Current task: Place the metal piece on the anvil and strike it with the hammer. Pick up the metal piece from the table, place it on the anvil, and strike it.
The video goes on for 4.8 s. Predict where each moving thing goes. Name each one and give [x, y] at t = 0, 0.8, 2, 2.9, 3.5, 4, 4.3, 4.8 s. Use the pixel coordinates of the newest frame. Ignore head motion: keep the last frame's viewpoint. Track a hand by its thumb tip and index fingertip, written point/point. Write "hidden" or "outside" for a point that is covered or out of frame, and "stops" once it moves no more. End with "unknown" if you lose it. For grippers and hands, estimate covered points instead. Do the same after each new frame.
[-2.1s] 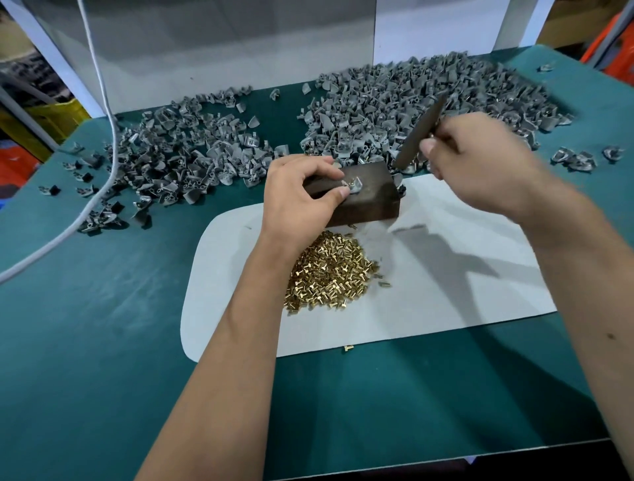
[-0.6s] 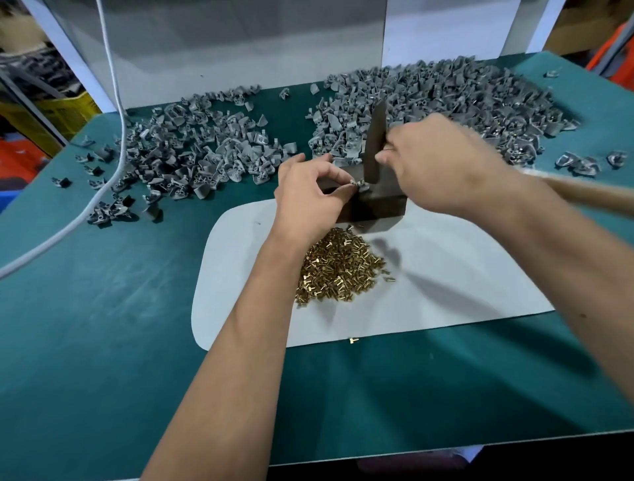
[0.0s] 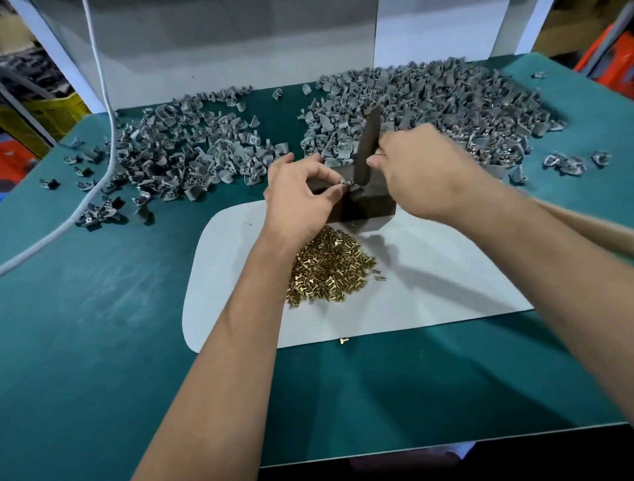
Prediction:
wooden-handled hammer: [369, 145] [428, 199] [508, 219] stops
small grey metal piece: hidden hidden hidden [261, 193] [257, 191] [314, 158] [338, 168] [344, 169]
left hand: [342, 188]/[344, 182] [348, 185]/[354, 181] [257, 194]/[266, 176] [239, 200]/[262, 185] [247, 197]/[259, 183] [320, 171]/[310, 158] [338, 187]/[332, 166] [337, 188]/[339, 163]
right hand: [373, 156]/[387, 166] [439, 206]/[445, 205] [336, 128]/[370, 134] [304, 250]/[305, 249] [325, 207]/[323, 198] [351, 175]/[351, 162] [354, 172]/[359, 159] [354, 171]/[359, 158]

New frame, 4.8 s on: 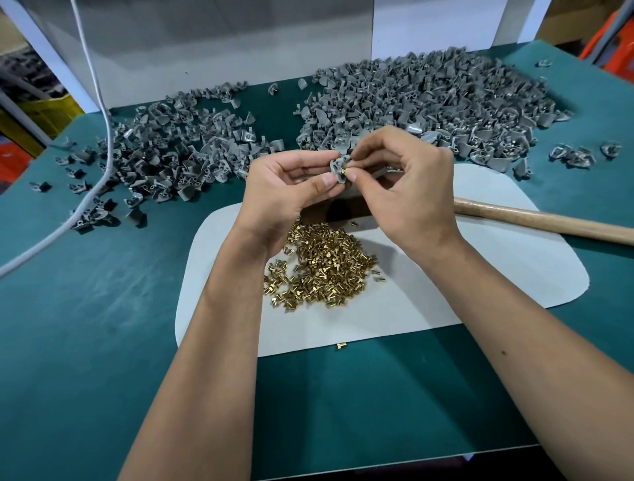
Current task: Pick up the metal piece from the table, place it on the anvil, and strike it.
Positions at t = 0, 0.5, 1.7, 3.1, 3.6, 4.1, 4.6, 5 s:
wooden-handled hammer: [515, 216] [515, 216] [515, 216] [433, 200] [425, 118] [375, 135] [361, 131] [363, 132]
small grey metal piece: [340, 166] [345, 169] [355, 160] [351, 179] stops
left hand: [333, 186]/[334, 160] [342, 188]/[340, 165] [351, 182]/[343, 165] [338, 177]/[344, 172] [341, 181]/[344, 175] stops
right hand: [350, 168]/[355, 154] [358, 174]/[362, 168] [368, 159]/[367, 159] [428, 196]/[439, 188] [421, 132]/[433, 157] [375, 139]/[386, 155] [369, 130]/[377, 144] [371, 134]/[382, 146]

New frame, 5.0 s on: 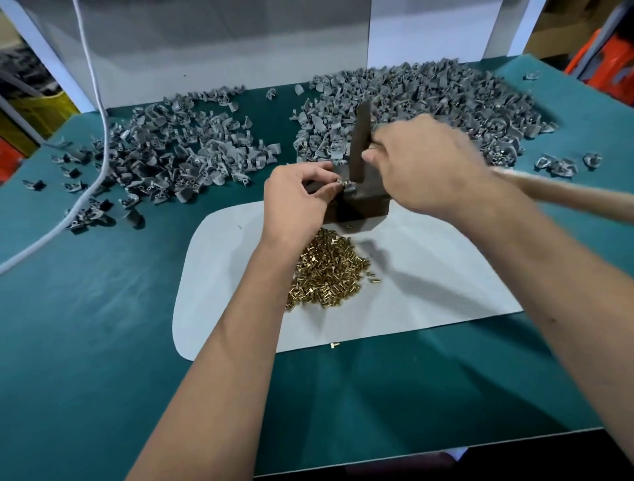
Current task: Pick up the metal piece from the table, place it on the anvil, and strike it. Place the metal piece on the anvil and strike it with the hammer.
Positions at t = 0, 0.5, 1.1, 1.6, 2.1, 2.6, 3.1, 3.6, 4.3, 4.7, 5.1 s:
wooden-handled hammer: [361, 141] [360, 141] [413, 200] [502, 228] stops
small grey metal piece: [348, 185] [349, 185] [346, 184] [339, 174] hidden hidden hidden hidden hidden hidden hidden
small grey metal piece: hidden hidden hidden hidden hidden [250, 190] [246, 177] [325, 159] [344, 169] [346, 169] [339, 171]
small brass rivet: [334, 344] [334, 344] [334, 344] [334, 344] [334, 344] [326, 358] [302, 241] [337, 165] hidden hidden hidden
left hand: [334, 189]/[339, 183] [335, 188]/[339, 182] [333, 184]/[341, 183] [312, 167]/[320, 175] [248, 186]/[250, 175] [240, 193]/[248, 174] [241, 181]/[252, 167] [322, 172]/[323, 152] [341, 190]/[340, 165] [342, 191]/[341, 166] [330, 185]/[333, 170]
right hand: [366, 141]/[377, 152] [367, 135]/[377, 145] [427, 205]/[429, 203] [333, 180]/[333, 170] [307, 293]/[304, 284] [326, 362]/[318, 351] [307, 237]/[311, 233] [351, 173]/[337, 163] [353, 173]/[362, 153] [359, 173]/[362, 157] [352, 174]/[351, 164]

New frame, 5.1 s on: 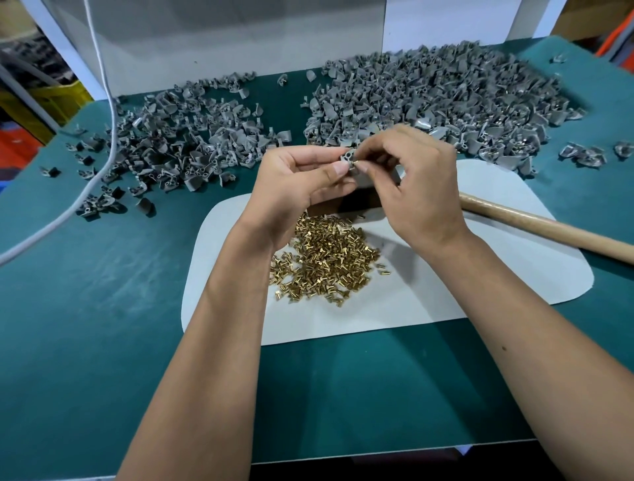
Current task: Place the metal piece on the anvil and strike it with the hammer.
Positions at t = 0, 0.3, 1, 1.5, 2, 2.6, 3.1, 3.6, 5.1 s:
wooden-handled hammer: [520, 219] [520, 219] [520, 219] [520, 219] [429, 191] [383, 118] [376, 91] [377, 110] [387, 72]
small grey metal piece: [350, 159] [361, 150] [366, 160] [357, 163] [356, 173] stops
left hand: [340, 174]/[344, 158] [347, 167]/[341, 148] [362, 177]/[361, 162] [361, 175]/[357, 151] [346, 170]/[349, 162] [344, 176]/[345, 171] [350, 173]/[345, 174] stops
right hand: [363, 162]/[362, 152] [377, 146]/[375, 148] [379, 156]/[378, 156] [373, 161]/[368, 156] [436, 201]/[456, 204] [387, 131]/[399, 155] [381, 101]/[393, 128] [378, 123]/[386, 138] [385, 88]/[391, 102]

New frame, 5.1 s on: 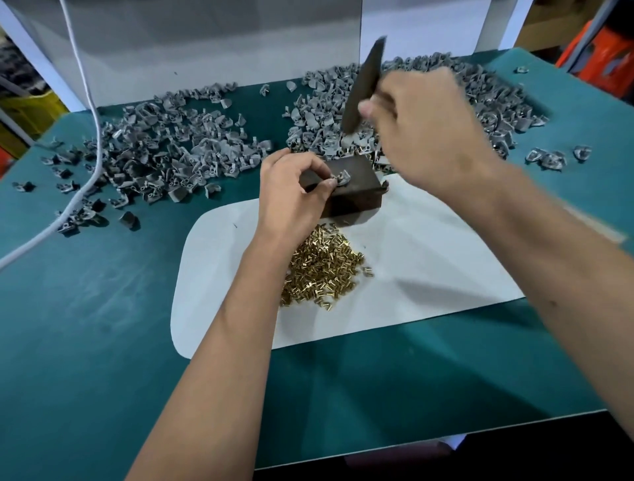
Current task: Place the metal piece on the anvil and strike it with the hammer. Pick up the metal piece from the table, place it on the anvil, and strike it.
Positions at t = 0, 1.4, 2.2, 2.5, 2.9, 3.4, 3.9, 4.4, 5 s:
wooden-handled hammer: [364, 86] [489, 217] stops
small grey metal piece: [343, 178] [331, 167] hidden hidden hidden hidden hidden hidden hidden
small grey metal piece: hidden hidden hidden [212, 177] [229, 179] [264, 151] [306, 153] [313, 159] [328, 166]
left hand: [333, 180]/[330, 178] [303, 162]/[305, 164] [206, 199]/[219, 187] [198, 187]/[211, 174] [226, 183]/[228, 172] [271, 165]/[260, 149] [310, 165]/[300, 147] [311, 166]/[304, 150] [330, 185]/[321, 159]
right hand: [363, 101]/[370, 114] [323, 175]/[336, 173] [268, 199]/[270, 194] [284, 199]/[280, 210] [274, 220]/[271, 228] [283, 226]/[281, 221] [371, 161]/[370, 158] [372, 161]/[370, 162] [345, 171]/[336, 161]

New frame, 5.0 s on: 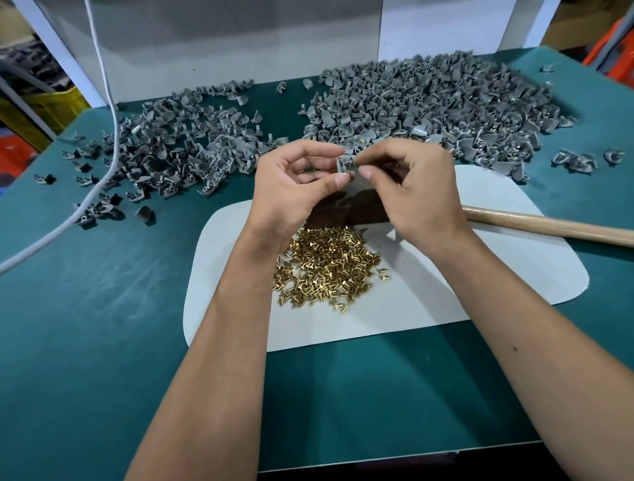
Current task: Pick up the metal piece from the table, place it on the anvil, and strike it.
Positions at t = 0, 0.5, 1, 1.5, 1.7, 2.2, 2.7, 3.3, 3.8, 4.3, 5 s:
wooden-handled hammer: [515, 221] [515, 221] [515, 221] [515, 221] [515, 221] [515, 221] [515, 221] [415, 206] [426, 147] [386, 115] [368, 144]
small grey metal piece: [346, 164] [351, 170] [352, 173] [349, 169] [349, 166] [360, 160] [363, 167] [352, 161] [357, 184] stops
left hand: [347, 184]/[338, 156] [353, 190]/[342, 165] [355, 194]/[344, 171] [352, 193]/[344, 167] [349, 186]/[343, 162] [360, 179]/[354, 159] [362, 184]/[366, 171] [364, 171]/[351, 147] [346, 188]/[348, 179] stops
right hand: [363, 170]/[354, 159] [361, 171]/[372, 157] [363, 178]/[366, 161] [364, 178]/[362, 160] [364, 171]/[360, 160] [376, 156]/[373, 153] [377, 164]/[376, 164] [420, 194]/[434, 184] [436, 157]/[451, 169] [389, 134]/[394, 145] [381, 146]/[388, 158]

